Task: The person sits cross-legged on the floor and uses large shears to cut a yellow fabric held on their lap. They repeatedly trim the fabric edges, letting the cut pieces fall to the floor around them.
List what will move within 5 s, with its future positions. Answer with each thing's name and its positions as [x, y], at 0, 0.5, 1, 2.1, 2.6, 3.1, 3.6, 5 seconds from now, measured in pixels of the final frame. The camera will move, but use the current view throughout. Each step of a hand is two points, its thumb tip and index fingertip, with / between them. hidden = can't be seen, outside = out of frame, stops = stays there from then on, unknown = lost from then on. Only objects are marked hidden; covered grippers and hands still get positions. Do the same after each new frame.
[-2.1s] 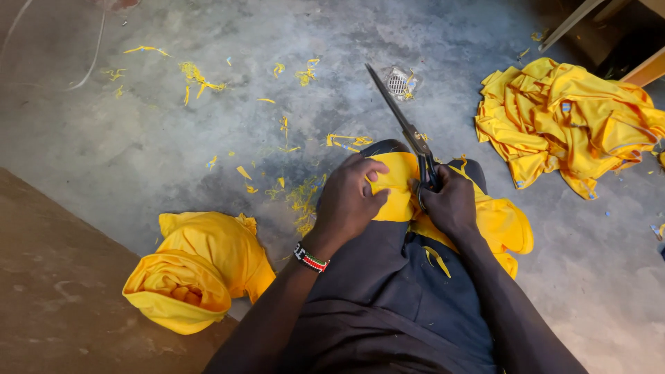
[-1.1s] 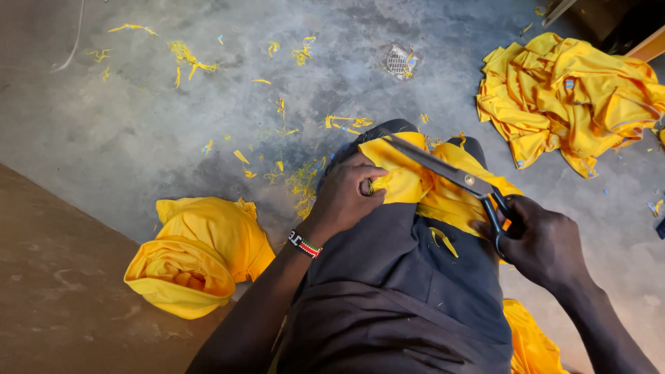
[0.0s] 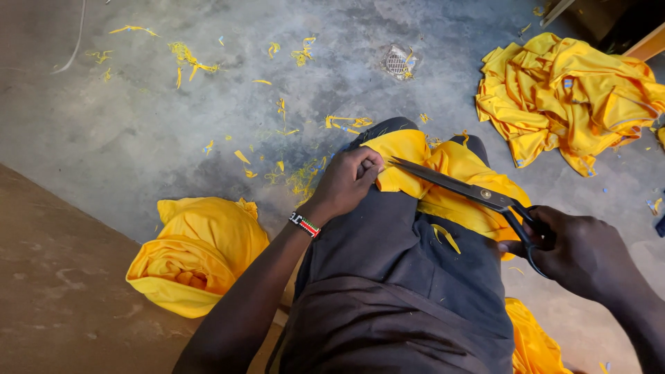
large black-handled shears: [484, 195] [482, 196] [485, 196] [452, 186] [461, 190] [456, 183] [466, 199] [434, 155]
yellow shirt with blue-striped trim: [444, 182] [443, 176] [443, 172] [438, 171] [435, 171] [438, 170] [438, 173] [426, 174]
left hand: [379, 170]/[379, 170] [373, 183]/[373, 182] [383, 171]/[376, 169] [361, 174]/[362, 172] [358, 168]/[362, 166] [359, 170]/[362, 170] [361, 172]/[362, 170] [356, 176]/[346, 174]
right hand: [509, 250]/[533, 240] [516, 248]/[546, 241] [538, 249]/[543, 235] [501, 224]/[515, 210] [501, 226]/[526, 215] [513, 237]/[511, 215] [509, 243]/[526, 224] [435, 214]/[463, 207]

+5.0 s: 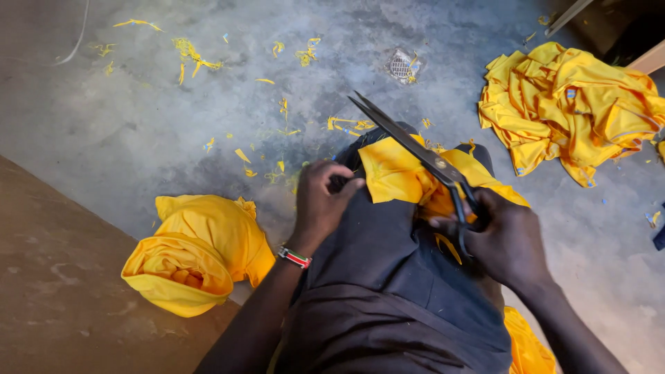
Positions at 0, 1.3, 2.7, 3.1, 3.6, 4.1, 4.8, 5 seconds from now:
large black-handled shears: [439, 166] [455, 126] [480, 195] [467, 191] [465, 193] [460, 199] [483, 221] [484, 221]
yellow shirt with blue-striped trim: [431, 185] [466, 176] [465, 177] [455, 176] [450, 177] [449, 179] [454, 195] [455, 193]
left hand: [360, 184]/[350, 182] [413, 170]/[420, 156] [388, 141]/[390, 139] [386, 145]/[388, 141] [391, 152]/[392, 151] [388, 156]/[389, 153] [403, 182]/[408, 175] [394, 172]/[397, 176]
right hand: [439, 226]/[467, 219] [434, 156]/[447, 165] [493, 251]/[536, 247] [487, 239]/[519, 235] [502, 240]/[510, 226] [489, 247]/[508, 235] [502, 276]/[541, 268] [501, 275]/[538, 267]

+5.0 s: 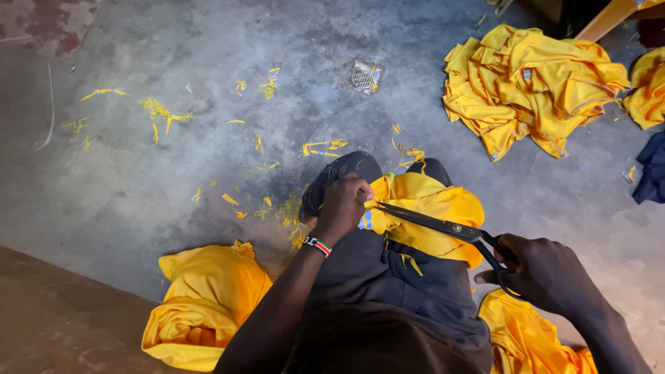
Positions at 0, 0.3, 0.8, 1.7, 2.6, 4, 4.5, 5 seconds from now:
large black-handled shears: [456, 230] [453, 202] [400, 176] [498, 162] [462, 207] [485, 218] [486, 218] [461, 221]
yellow shirt with blue-striped trim: [424, 208] [427, 215] [484, 232] [483, 209] [459, 189] [454, 204] [455, 199] [454, 196]
left hand: [363, 197]/[366, 200] [348, 172]/[346, 193] [417, 227]/[415, 218] [453, 178]/[453, 179] [419, 185]/[415, 149] [412, 176]/[406, 144] [416, 181]/[414, 145] [422, 200]/[424, 150]
right hand: [480, 282]/[514, 268] [459, 247]/[482, 236] [412, 221]/[421, 216] [455, 211]/[469, 211] [459, 255]/[478, 253] [480, 260]/[513, 255] [484, 265]/[516, 269] [452, 276]/[486, 272]

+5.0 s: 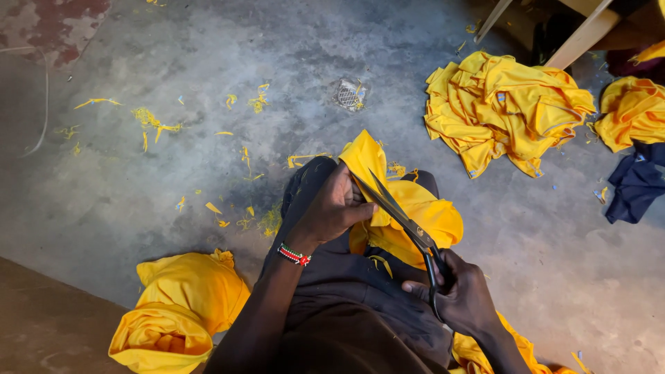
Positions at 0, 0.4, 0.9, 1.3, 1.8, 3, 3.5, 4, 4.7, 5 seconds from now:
large black-handled shears: [418, 234] [408, 230] [416, 247] [406, 243] [408, 249] [408, 258] [414, 260] [405, 258] stops
left hand: [372, 211]/[375, 163] [374, 215]/[377, 177] [369, 213]/[368, 175] [372, 225]/[366, 187] [370, 231]/[366, 192] [372, 238]/[369, 200] [372, 230]/[375, 210] [366, 233]/[362, 195] [358, 230]/[361, 194] [356, 224]/[359, 196]
right hand: [407, 289]/[440, 285] [393, 287]/[427, 281] [406, 303]/[434, 297] [395, 300]/[428, 293] [398, 308]/[429, 298] [401, 318]/[432, 310] [407, 321]/[436, 314] [397, 323]/[429, 311] stops

